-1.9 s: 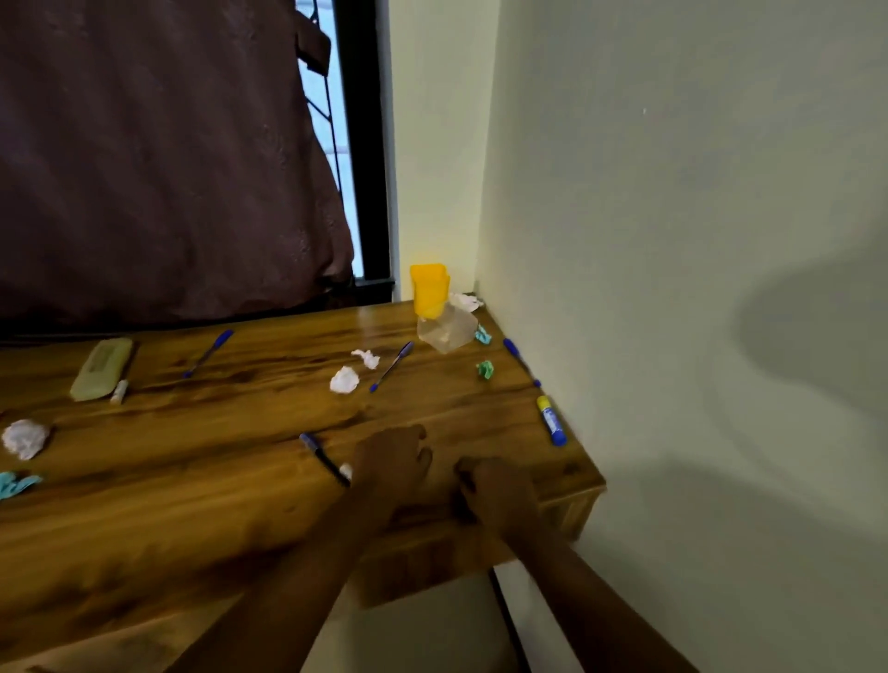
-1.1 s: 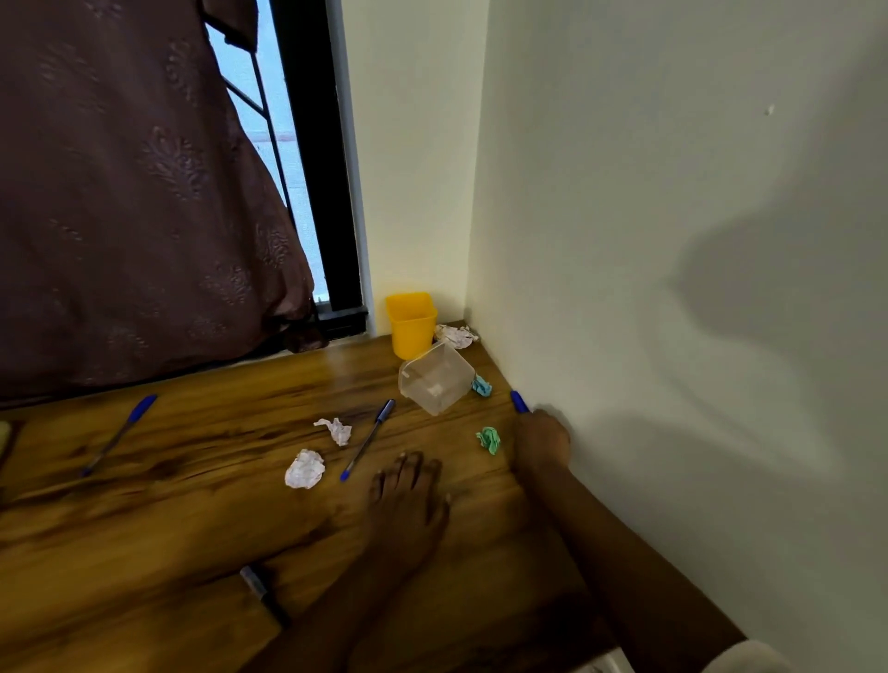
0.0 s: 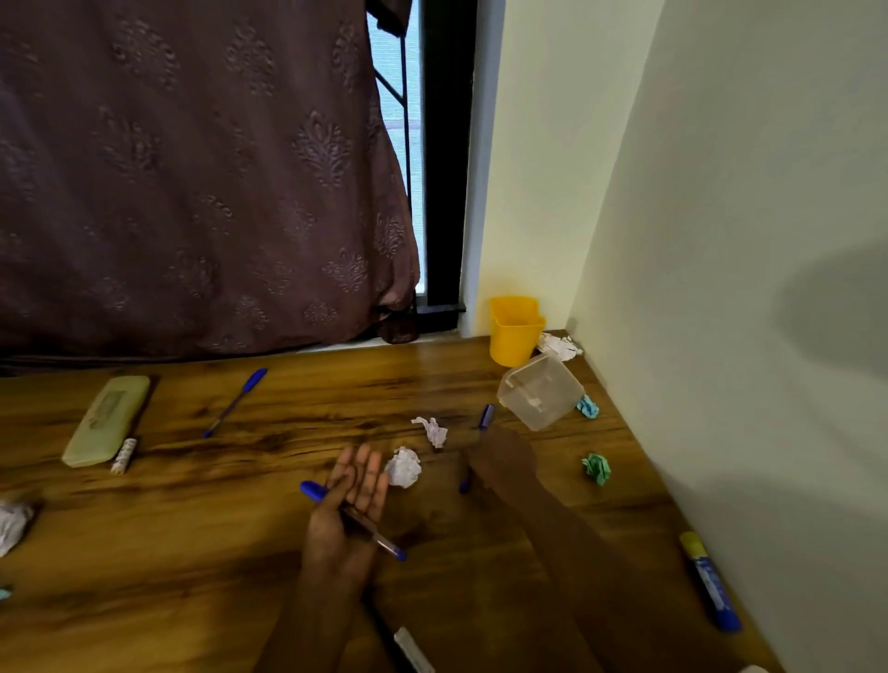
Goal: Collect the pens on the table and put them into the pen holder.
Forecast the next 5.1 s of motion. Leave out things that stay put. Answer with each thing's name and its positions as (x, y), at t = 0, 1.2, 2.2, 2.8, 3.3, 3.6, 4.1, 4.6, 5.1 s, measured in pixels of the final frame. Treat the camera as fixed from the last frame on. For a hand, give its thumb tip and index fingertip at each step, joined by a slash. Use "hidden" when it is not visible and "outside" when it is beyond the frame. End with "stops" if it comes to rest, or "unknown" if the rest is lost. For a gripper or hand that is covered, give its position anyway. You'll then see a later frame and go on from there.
blue-capped ballpoint pen: (354, 520) outside hidden hidden hidden hidden hidden hidden hidden
clear blue ballpoint pen: (476, 448) (173, 645) hidden hidden hidden hidden hidden hidden hidden
black pen: (383, 633) (335, 622) (50, 534) hidden hidden hidden hidden hidden hidden
bunch of pens: hidden hidden (70, 544) outside outside outside outside outside outside
left hand: (355, 470)/(358, 446) (164, 617)/(229, 547) (60, 495)/(97, 470) outside outside outside outside outside outside
right hand: (476, 444)/(481, 449) (313, 574)/(345, 575) (208, 415)/(225, 425) outside outside outside outside outside outside

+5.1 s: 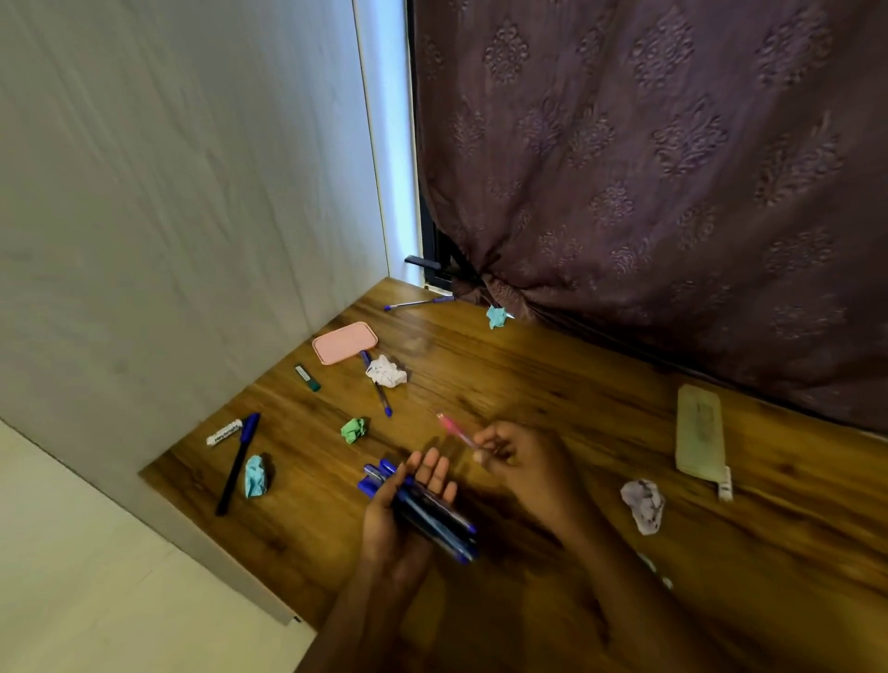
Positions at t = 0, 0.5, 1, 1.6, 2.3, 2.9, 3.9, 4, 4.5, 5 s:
pink pen: (468, 438) (391, 448) (339, 360) (349, 355) hidden hidden hidden hidden hidden hidden
clear pen with blue ends: (418, 303) (418, 303) (421, 306) (393, 291) hidden hidden hidden hidden hidden hidden
clear blue ballpoint pen: (377, 384) (377, 384) (377, 384) (377, 384) (377, 386) (244, 426) hidden hidden hidden hidden
dark pen with blue cap: (237, 463) (237, 463) (237, 463) (237, 463) hidden hidden (251, 448) (229, 441) (177, 539) hidden
bunch of pens: (419, 511) (375, 459) (322, 365) (332, 359) (263, 394) (241, 451) (52, 553) (54, 551) (116, 551) outside
left hand: (410, 466)/(431, 449) (371, 421)/(378, 406) (330, 334)/(336, 327) (330, 324)/(343, 322) (252, 358)/(281, 364) (238, 407)/(265, 400) (69, 509)/(81, 496) (70, 499)/(97, 490) (158, 495)/(152, 509) outside/(453, 646)
right hand: (476, 456)/(473, 446) (424, 382)/(422, 381) (405, 312)/(398, 301) (386, 286)/(389, 283) (384, 397)/(392, 395) (259, 445)/(267, 456) (193, 472)/(214, 471) (172, 468)/(192, 474) (114, 562)/(149, 569) outside

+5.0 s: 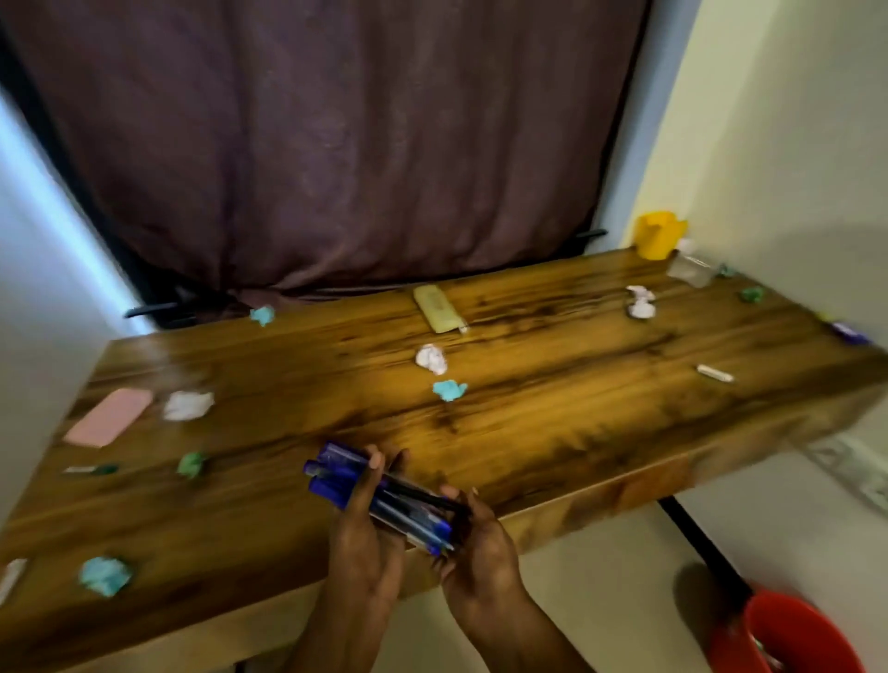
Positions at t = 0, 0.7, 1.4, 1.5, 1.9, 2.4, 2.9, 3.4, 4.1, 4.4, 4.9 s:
bunch of pens: (384, 500) (718, 350) (704, 239) (695, 226) (672, 191) (649, 201) (663, 214) (655, 218) (649, 217) (649, 219) (660, 217)
crumpled white paper: (687, 246) (687, 246) (687, 246) (687, 246) (687, 246) (687, 246) (687, 246) (687, 246) (704, 253) (729, 273) (729, 273)
left hand: (393, 456)/(379, 446) (731, 318)/(713, 303) (708, 226)/(708, 223) (703, 212)/(701, 212) (688, 175)/(676, 174) (657, 186)/(638, 191) (666, 199)/(645, 192) (666, 233)/(639, 206) (663, 236)/(632, 211) (662, 238)/(634, 211) (672, 236)/(644, 208)
right hand: (461, 491)/(436, 492) (746, 368)/(724, 363) (735, 245)/(731, 242) (722, 230)/(715, 230) (689, 199)/(682, 198) (678, 192)/(661, 209) (686, 205)/(674, 213) (693, 250)/(685, 248) (697, 258)/(692, 253) (696, 255)/(694, 259) (701, 260)/(692, 262)

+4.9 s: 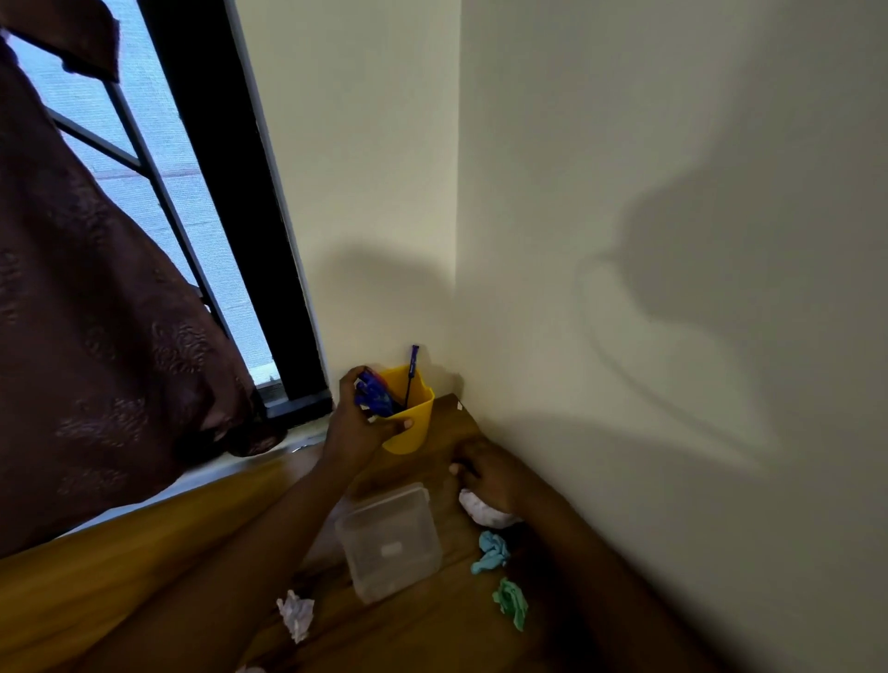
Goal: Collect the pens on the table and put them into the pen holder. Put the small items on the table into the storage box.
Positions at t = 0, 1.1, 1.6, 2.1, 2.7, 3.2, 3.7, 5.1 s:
bunch of pens: (382, 394) (428, 373) stops
yellow pen holder: (405, 412) (447, 394) stops
white battery: hidden (505, 481) (495, 479) (454, 490) hidden hidden hidden hidden
left hand: (407, 427)/(364, 371) (454, 419)/(415, 393) (300, 492)/(314, 473) (230, 614)/(270, 588) unknown
right hand: (460, 469)/(458, 460) (507, 491)/(509, 455) (488, 487)/(499, 473) (455, 498)/(471, 488) outside outside unknown

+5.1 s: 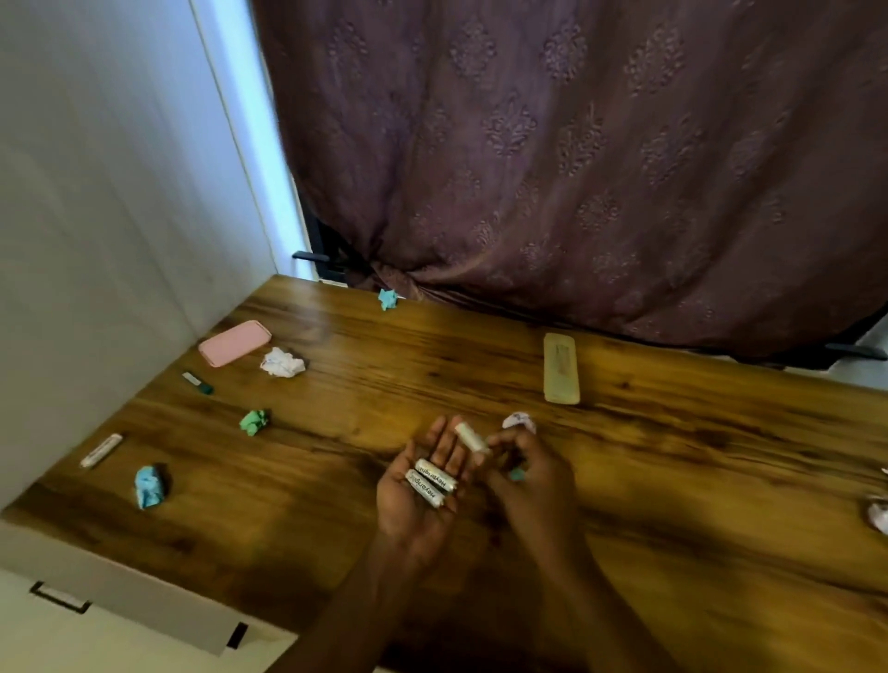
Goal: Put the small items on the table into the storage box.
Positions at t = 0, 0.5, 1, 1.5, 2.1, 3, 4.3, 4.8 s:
white battery: (425, 487) (184, 554) outside outside (222, 502) outside outside outside
white battery: (436, 475) (189, 536) outside outside (232, 490) outside outside outside
white battery: (472, 438) (179, 521) outside outside (225, 476) outside outside outside
white battery: (101, 450) (101, 450) (97, 450) (69, 414) (254, 468) outside outside outside
left hand: (425, 434)/(453, 419) (167, 496)/(194, 459) outside outside/(39, 435) (231, 466)/(292, 442) outside outside outside
right hand: (474, 455)/(479, 449) (244, 472)/(236, 471) (91, 465)/(109, 423) (64, 438)/(59, 384) (295, 466)/(282, 415) outside outside outside

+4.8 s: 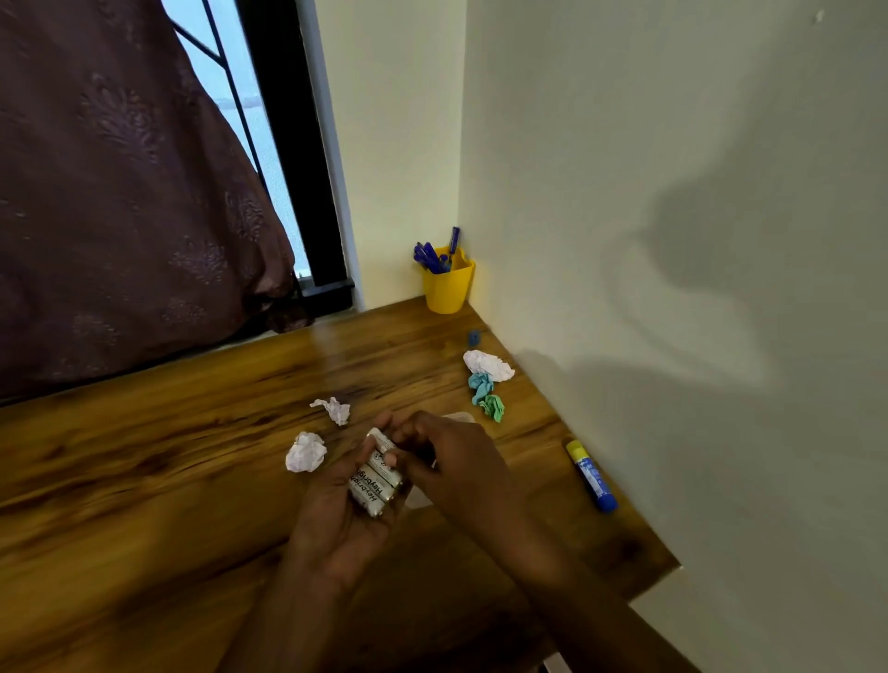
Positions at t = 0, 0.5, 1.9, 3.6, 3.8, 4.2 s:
clear plastic storage box: (441, 458) (441, 458) (441, 458) (419, 454) (426, 452) (407, 460)
white battery: (366, 498) (315, 495) (354, 486) hidden hidden hidden
white battery: (375, 484) (321, 480) (375, 455) (415, 469) stops
white battery: (384, 470) (330, 470) hidden hidden hidden hidden
white battery: (384, 445) (417, 469) hidden hidden hidden hidden
left hand: (376, 462)/(390, 425) (319, 457)/(338, 420) (350, 445)/(382, 405) (435, 494)/(400, 426) (445, 487)/(405, 422) (401, 494)/(347, 428)
right hand: (382, 452)/(385, 434) (413, 457)/(424, 440) (371, 460)/(381, 449) (465, 449)/(469, 422) (472, 437)/(474, 409) (450, 432)/(463, 403)

